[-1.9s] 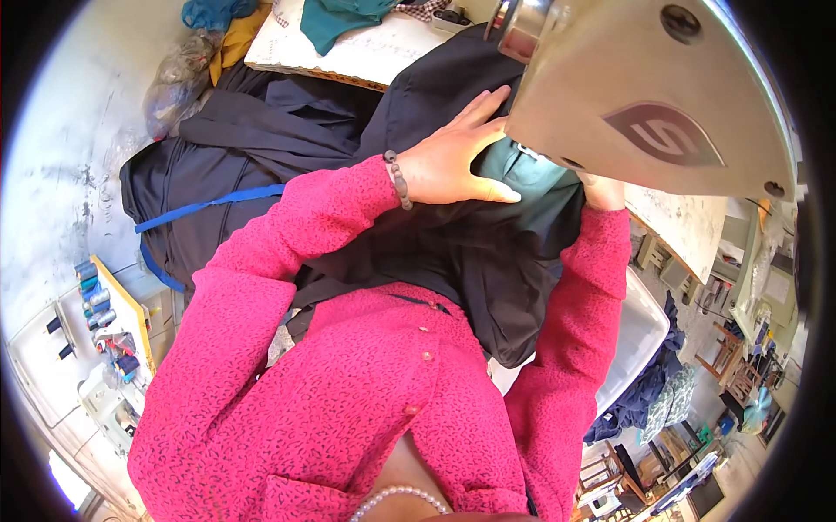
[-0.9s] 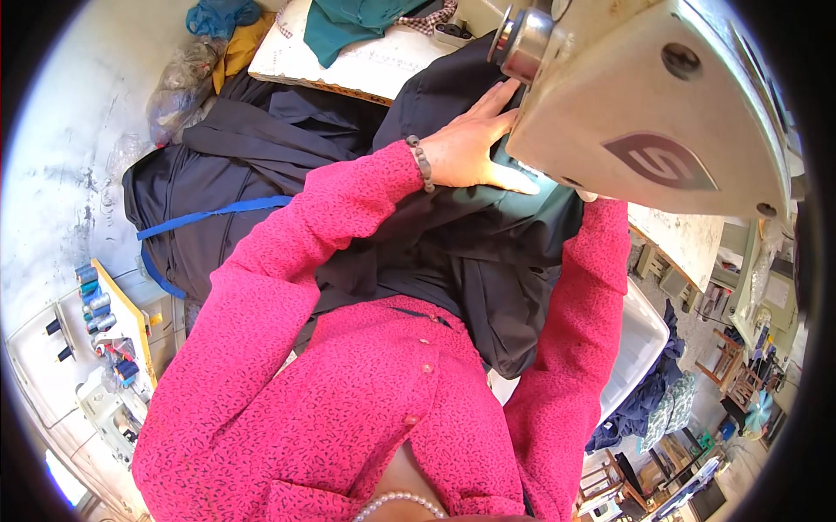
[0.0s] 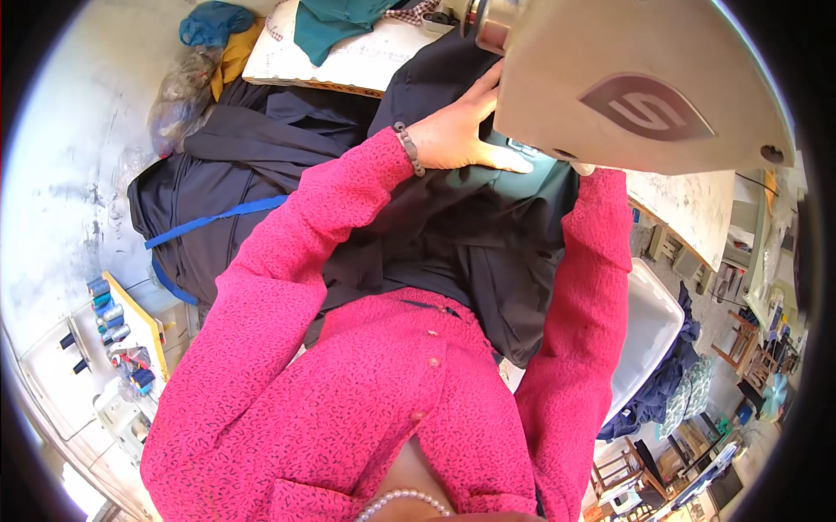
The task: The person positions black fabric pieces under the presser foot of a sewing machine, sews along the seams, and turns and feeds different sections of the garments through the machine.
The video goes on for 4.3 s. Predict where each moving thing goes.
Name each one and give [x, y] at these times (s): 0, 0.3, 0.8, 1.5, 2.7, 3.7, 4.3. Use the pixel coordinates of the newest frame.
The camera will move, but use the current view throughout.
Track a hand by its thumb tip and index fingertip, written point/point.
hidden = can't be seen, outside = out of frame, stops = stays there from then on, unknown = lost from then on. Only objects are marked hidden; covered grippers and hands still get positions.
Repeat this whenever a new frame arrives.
black trousers: [457, 215] [457, 214] [457, 215] [468, 218] [470, 271] [453, 241] [451, 241]
right hand: [570, 87]/[584, 71] [568, 84]/[583, 68] [563, 80]/[579, 65] [571, 172]/[566, 148] [492, 367]/[518, 346] [554, 174]/[555, 166] [554, 172]/[556, 165]

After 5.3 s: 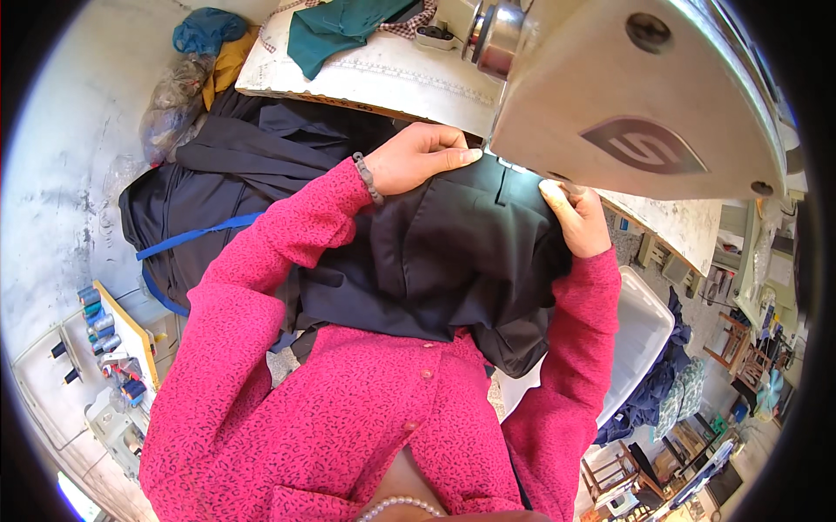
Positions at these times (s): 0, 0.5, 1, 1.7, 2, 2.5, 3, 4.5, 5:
left hand: [474, 155]/[460, 169] [469, 189]/[479, 173] [484, 142]/[475, 145] [467, 198]/[483, 164] [481, 215]/[502, 175] [483, 181]/[483, 124] [487, 191]/[487, 130] [488, 190]/[486, 125] [434, 116]/[430, 126]
right hand: [545, 189]/[538, 181] [534, 201]/[526, 185] [552, 169]/[550, 158] [546, 169]/[544, 158] [542, 153]/[545, 134] [534, 137]/[539, 108] [538, 132]/[538, 101] [542, 123]/[542, 101] [543, 127]/[543, 107]

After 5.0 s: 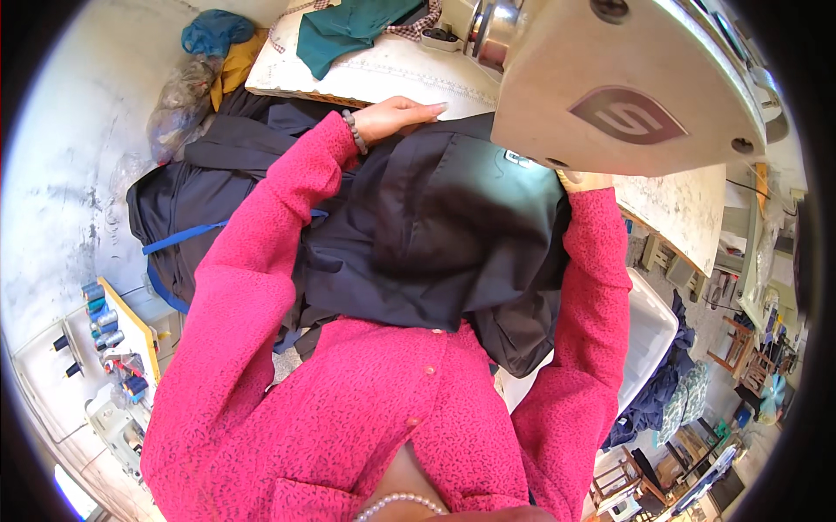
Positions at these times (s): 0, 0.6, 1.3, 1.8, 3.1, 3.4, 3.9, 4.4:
left hand: [438, 114]/[435, 125] [453, 134]/[450, 135] [485, 137]/[485, 136] [490, 132]/[494, 117] [480, 129]/[485, 129] [479, 143]/[483, 136] [494, 90]/[496, 79] [506, 203]/[499, 139]
right hand: [544, 124]/[544, 105] [578, 135]/[579, 120] [563, 145]/[570, 130] [563, 148]/[570, 133] [559, 164]/[555, 140] [559, 179]/[546, 145] [559, 130]/[564, 107] [560, 130]/[567, 109]

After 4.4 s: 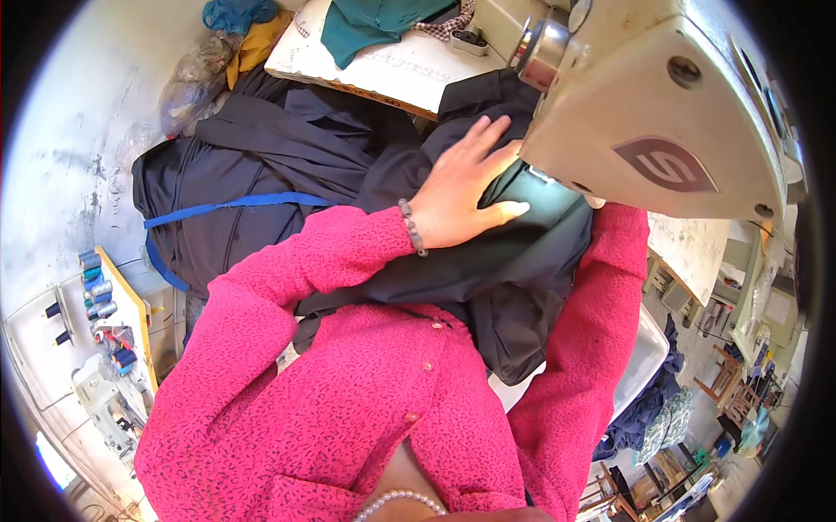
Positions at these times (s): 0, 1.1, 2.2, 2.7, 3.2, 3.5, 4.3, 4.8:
black trousers: [470, 248] [473, 253] [472, 250] [467, 240] [468, 251] [477, 281] [447, 286] [449, 276]
left hand: [519, 216]/[519, 151] [531, 202]/[520, 129] [522, 193]/[497, 128] [514, 175]/[505, 131] [438, 302]/[433, 280] [423, 297]/[448, 270] [393, 374]/[407, 372] [434, 327]/[446, 320]
right hand: [578, 147]/[587, 127] [584, 136]/[593, 118] [563, 151]/[571, 131] [560, 139]/[567, 118] [536, 271]/[534, 242] [508, 349]/[500, 340] [431, 353]/[442, 336] [466, 328]/[462, 309]

